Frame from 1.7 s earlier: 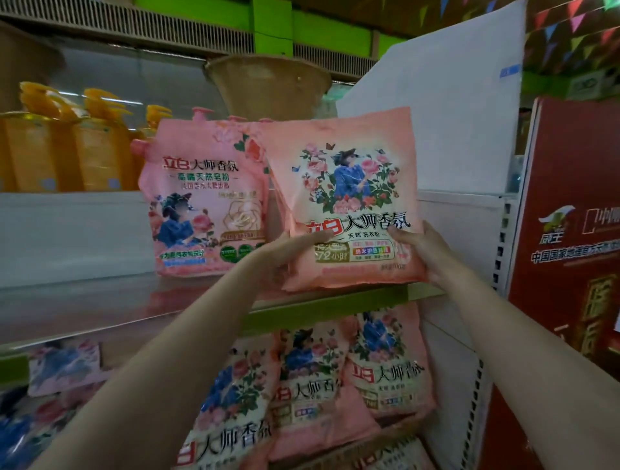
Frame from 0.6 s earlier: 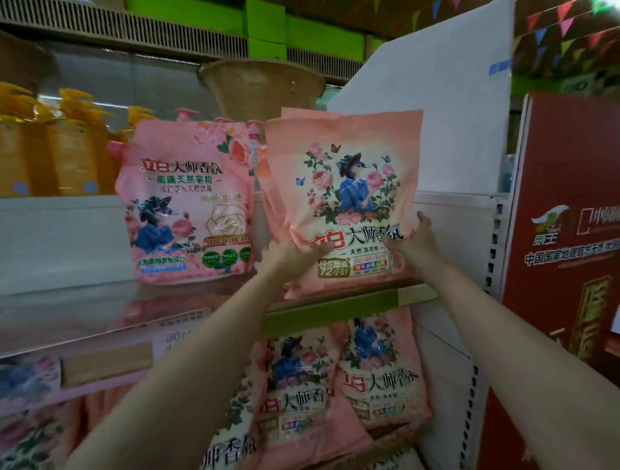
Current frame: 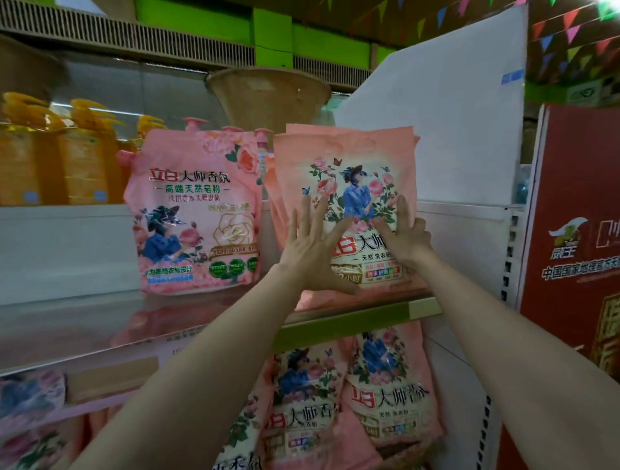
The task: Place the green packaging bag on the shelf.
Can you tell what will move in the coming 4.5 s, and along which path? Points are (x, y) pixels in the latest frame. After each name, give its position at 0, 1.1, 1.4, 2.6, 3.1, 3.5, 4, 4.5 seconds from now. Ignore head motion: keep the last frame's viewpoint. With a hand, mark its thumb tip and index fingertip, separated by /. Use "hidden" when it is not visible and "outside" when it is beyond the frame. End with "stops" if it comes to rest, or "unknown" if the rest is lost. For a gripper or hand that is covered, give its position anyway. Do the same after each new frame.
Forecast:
left hand: (360, 291)/(350, 211) (267, 262)/(259, 242) (211, 269)/(202, 244) outside outside outside outside outside
right hand: (376, 217)/(403, 196) (313, 237)/(322, 210) (249, 256)/(257, 215) outside outside outside outside outside/(12, 212)

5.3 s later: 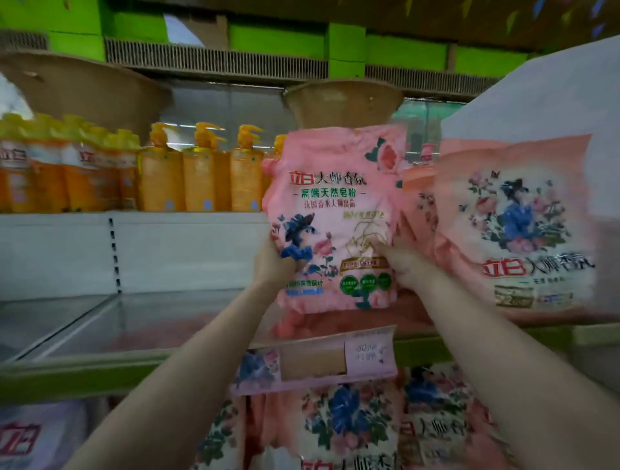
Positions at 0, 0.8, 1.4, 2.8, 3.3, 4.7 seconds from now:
pink spouted detergent pouch: (335, 219) (341, 230) (300, 230) stops
pink spouted detergent pouch: outside outside outside outside outside (284, 204)
left hand: (300, 266)/(290, 241) (256, 277)/(230, 256) outside outside outside (254, 248)/(246, 223)
right hand: (359, 234)/(385, 220) (320, 252)/(325, 230) (61, 294)/(75, 243) outside outside (291, 225)/(311, 212)

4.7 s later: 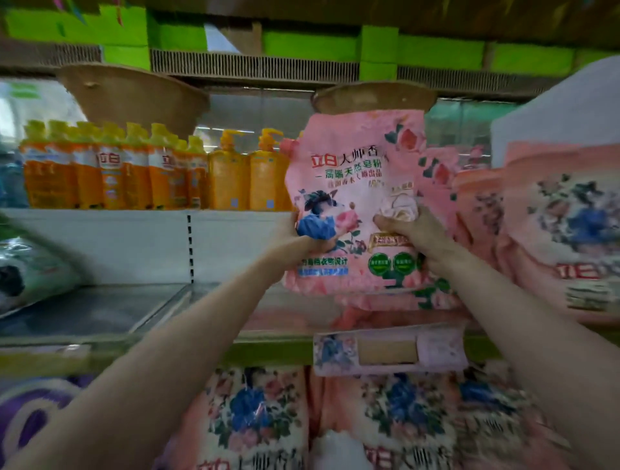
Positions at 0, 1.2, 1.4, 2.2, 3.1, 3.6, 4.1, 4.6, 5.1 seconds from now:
pink spouted detergent pouch: (356, 204) (402, 231) stops
green panda detergent bag: (29, 269) (29, 269) (29, 269) (29, 269) outside (26, 234) (163, 214) (239, 222) (247, 228)
left hand: (333, 244)/(320, 221) (228, 277)/(209, 260) (120, 291)/(102, 268) outside outside (12, 253)/outside (139, 234)/(130, 226) (217, 236)/(210, 230) (223, 243)/(217, 238)
right hand: (369, 223)/(380, 212) (290, 280)/(299, 240) (178, 290)/(200, 248) outside outside/(37, 248) (77, 231)/(80, 230) (185, 218)/(210, 229) (263, 228)/(273, 225) (262, 238)/(284, 243)

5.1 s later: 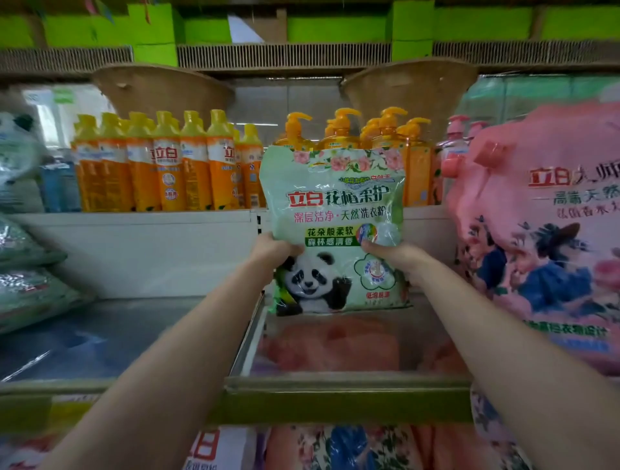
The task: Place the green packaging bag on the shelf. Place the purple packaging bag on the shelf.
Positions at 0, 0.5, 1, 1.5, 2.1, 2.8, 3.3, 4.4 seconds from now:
green panda detergent bag: (335, 231) (331, 232) (249, 227) stops
purple detergent bag: outside outside outside outside outside outside (83, 203) (141, 246)
left hand: (305, 248)/(293, 242) (237, 247)/(209, 253) outside outside outside outside (48, 232)/(35, 229) (138, 280)/(140, 270)
right hand: (354, 242)/(372, 246) (323, 235)/(320, 207) (43, 260)/(63, 213) outside outside outside (109, 226)/(100, 226) (193, 273)/(219, 261)

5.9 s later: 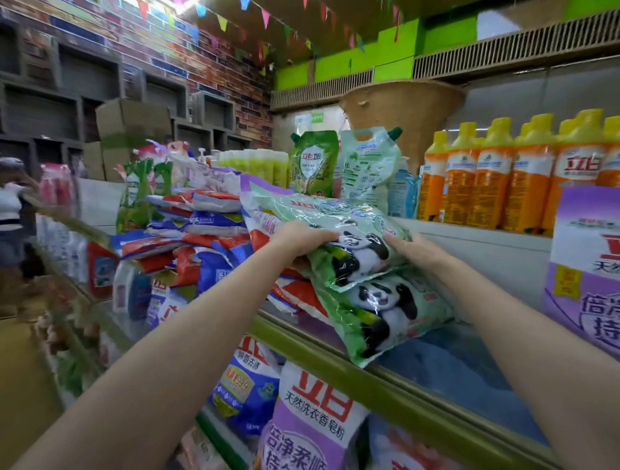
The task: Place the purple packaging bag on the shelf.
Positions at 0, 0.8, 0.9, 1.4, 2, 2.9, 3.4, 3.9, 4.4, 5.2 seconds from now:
green panda detergent bag: (334, 235) (368, 167) (382, 171) outside hidden hidden hidden hidden hidden hidden
purple detergent bag: (260, 194) (260, 194) (260, 194) (260, 194) (260, 194) (260, 194) (260, 194) (260, 194) (298, 222) (356, 184)
left hand: (342, 231)/(312, 247) (323, 185)/(320, 169) (331, 185)/(330, 169) (534, 181)/(531, 182) outside outside outside (374, 301)/(318, 277) (304, 234)/(287, 258) (319, 226)/(313, 212)
right hand: (379, 233)/(399, 242) (439, 209)/(445, 205) (447, 199)/(456, 200) outside unknown

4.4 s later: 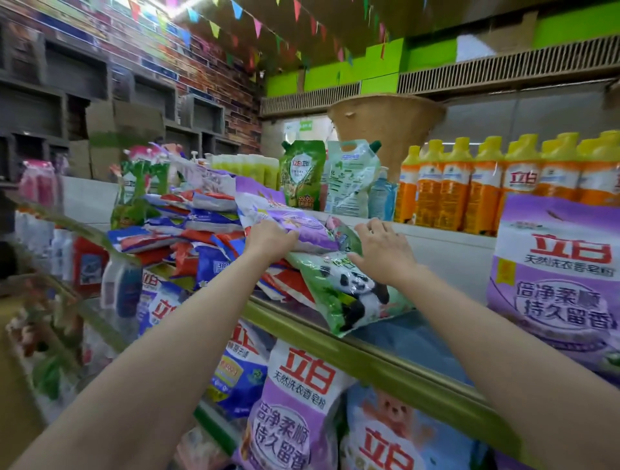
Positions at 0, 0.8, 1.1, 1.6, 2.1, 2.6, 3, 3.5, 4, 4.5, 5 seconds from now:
green panda detergent bag: (351, 285) (351, 285) (351, 285) (351, 285) (351, 285) (351, 285) (351, 285) (351, 285) (359, 279) (365, 214) (485, 209)
purple detergent bag: (289, 221) (336, 189) (367, 196) (535, 238) (569, 290) (578, 293) (570, 290) stops
left hand: (295, 229)/(280, 248) (307, 223)/(303, 211) (323, 218)/(327, 206) (471, 266)/(477, 275) (522, 328)/(510, 323) (474, 288)/(451, 267) (374, 249)/(350, 227) (316, 246)/(290, 259) (324, 250)/(307, 225) (325, 206)/(306, 191) (432, 206)/(427, 198)
right hand: (347, 250)/(357, 228) (332, 225)/(345, 224) (379, 199)/(399, 215) (569, 244)/(586, 250) (616, 300)/outside (587, 269)/(602, 217) (430, 251)/(450, 202) (346, 250)/(361, 222) (360, 252)/(389, 244) (385, 225)/(399, 237) (544, 212)/(559, 217)

